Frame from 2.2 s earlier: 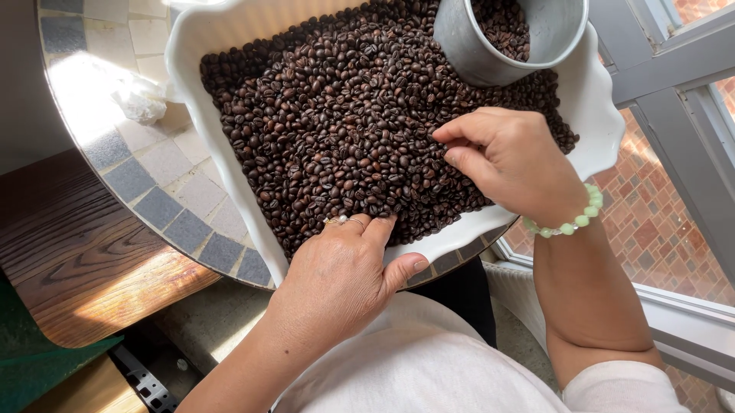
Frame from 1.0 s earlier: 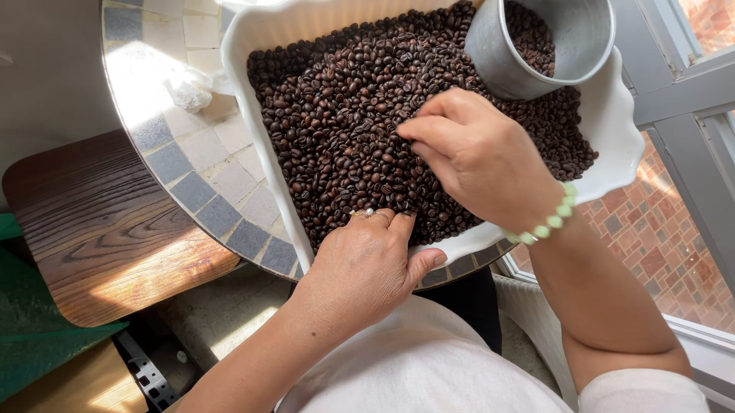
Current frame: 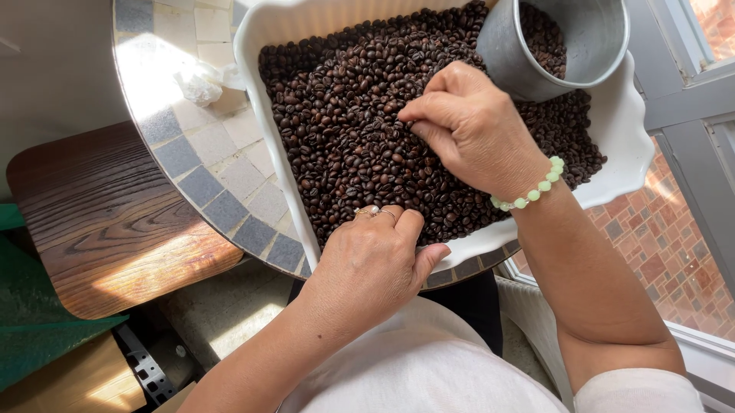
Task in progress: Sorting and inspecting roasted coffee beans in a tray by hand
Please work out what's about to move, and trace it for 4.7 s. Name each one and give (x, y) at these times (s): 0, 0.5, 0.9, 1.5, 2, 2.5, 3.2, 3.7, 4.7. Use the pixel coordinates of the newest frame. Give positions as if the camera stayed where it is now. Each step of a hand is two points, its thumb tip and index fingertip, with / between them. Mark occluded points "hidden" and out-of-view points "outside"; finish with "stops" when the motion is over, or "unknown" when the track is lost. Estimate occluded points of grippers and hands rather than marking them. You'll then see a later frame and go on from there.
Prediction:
roasted coffee beans: (388, 118) (391, 119) (388, 120) (396, 119) (396, 119) (396, 119) (401, 119) (402, 119) (407, 117)
left hand: (444, 251)/(408, 241) (441, 242)/(409, 231) (440, 240)/(409, 223) (436, 238)/(406, 221) (434, 238)/(403, 227) (435, 237)/(408, 211) (431, 237)/(409, 197) stops
right hand: (410, 118)/(402, 114) (415, 115)/(409, 118) (406, 123)/(406, 125) (441, 107)/(430, 100) (476, 88)/(472, 77) (582, 80)/(573, 80) (531, 179)/(529, 121) (529, 179)/(511, 126) (515, 188)/(496, 130)

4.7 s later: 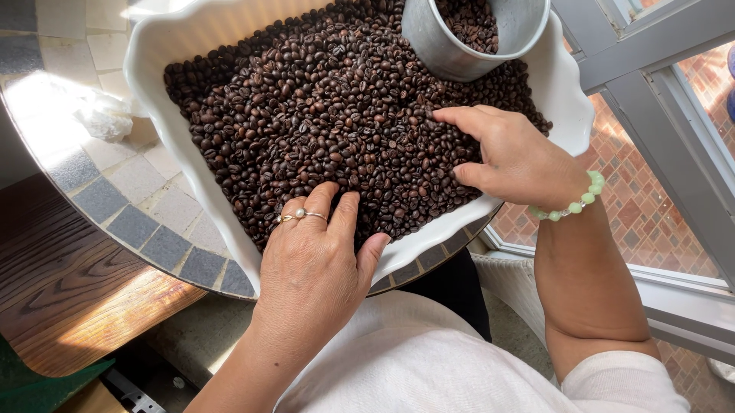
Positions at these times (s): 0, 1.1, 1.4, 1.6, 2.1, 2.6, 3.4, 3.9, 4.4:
left hand: (383, 237)/(354, 196) (384, 237)/(353, 195) (381, 239)/(354, 200) (379, 236)/(356, 201) (480, 284)/(473, 207) (432, 260)/(396, 204) (414, 257)/(372, 198) (409, 249)/(372, 198) (408, 248)/(371, 197)
right hand: (464, 170)/(436, 113) (442, 127)/(418, 89) (505, 142)/(494, 113) (492, 150)/(481, 121) (455, 153)/(444, 113) (450, 163)/(435, 123) (444, 140)/(424, 106) (423, 90)/(394, 55) (412, 113)/(394, 99)

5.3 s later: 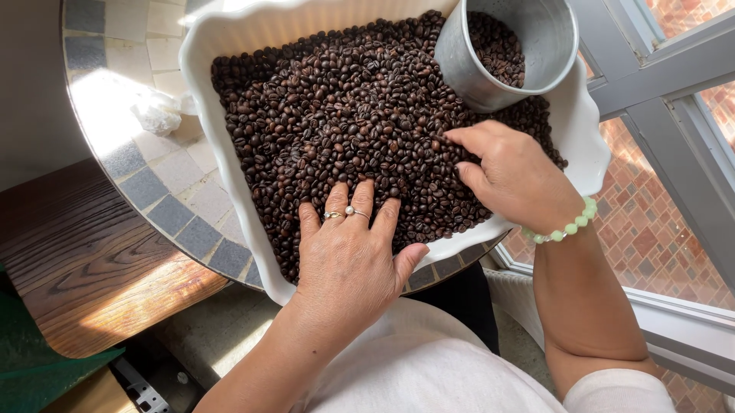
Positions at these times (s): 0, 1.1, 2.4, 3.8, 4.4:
right hand: (465, 163)/(447, 133) (400, 151)/(385, 143) (424, 120)/(425, 113) (413, 140)/(406, 122) (401, 160)/(385, 143)

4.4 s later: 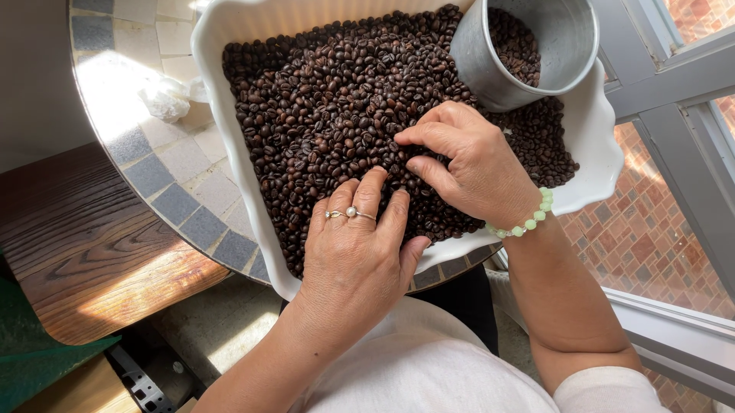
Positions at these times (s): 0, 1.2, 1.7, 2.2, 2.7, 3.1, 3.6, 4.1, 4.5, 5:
left hand: (423, 241)/(400, 194) (421, 240)/(393, 187) (438, 249)/(411, 184) (410, 228)/(371, 162) (381, 228)/(363, 164) (376, 226)/(360, 165) (380, 231)/(364, 168) stops
right hand: (412, 158)/(397, 139) (411, 149)/(401, 144) (420, 136)/(420, 143) (554, 36)/(540, 34) (411, 178)/(397, 162) (411, 193)/(395, 170) (399, 127)/(365, 103) (407, 128)/(373, 99) (407, 148)/(379, 123) (373, 99)/(363, 97)

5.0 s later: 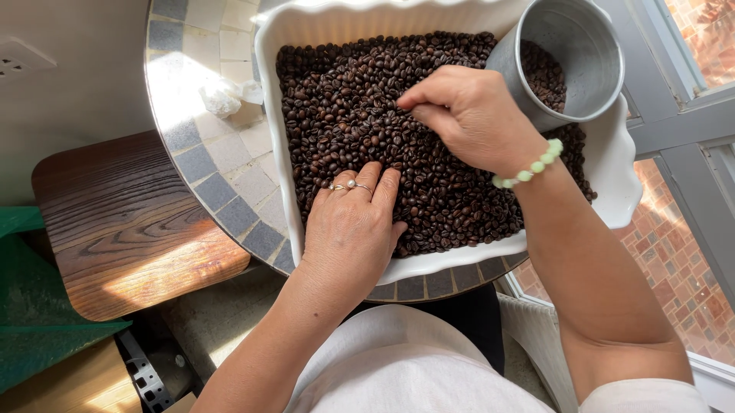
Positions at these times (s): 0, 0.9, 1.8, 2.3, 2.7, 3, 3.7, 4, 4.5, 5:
roasted coffee beans: (402, 138) (412, 133) (418, 131) (414, 142) (419, 154) (414, 153) (408, 151) (395, 145) (393, 145) (419, 150)
left hand: (402, 229)/(392, 173) (401, 227)/(392, 170) (404, 231)/(396, 172) (404, 234)/(400, 171) (443, 44)/(427, 67) outside/(419, 43) outside/(436, 74) stops
right hand: (409, 106)/(400, 104) (558, 60)/(544, 58) (490, 104)/(482, 102) (438, 149)/(419, 120) (434, 60)/(440, 41) (433, 60)/(425, 73) (411, 165)/(411, 108) (393, 195)/(394, 132) (394, 196)/(395, 136) (529, 151)/(523, 121)

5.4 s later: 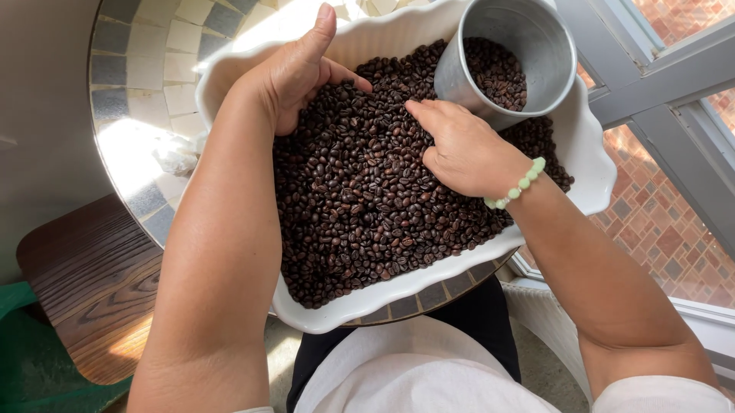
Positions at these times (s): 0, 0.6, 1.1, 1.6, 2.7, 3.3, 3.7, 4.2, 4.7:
left hand: (322, 6)/(375, 90) (322, 7)/(375, 93) (322, 10)/(372, 94) (327, 14)/(366, 103) (334, 19)/(360, 102) (331, 16)/(363, 101) (338, 20)/(369, 101) (332, 21)/(357, 104) (335, 19)/(356, 100)
right hand: (434, 148)/(411, 101) (430, 153)/(403, 114) (410, 158)/(382, 106) (380, 138)/(361, 116) (370, 118)/(372, 128) (496, 70)/(479, 65) (413, 187)/(413, 143) (499, 157)/(478, 133) (493, 195)/(478, 142)

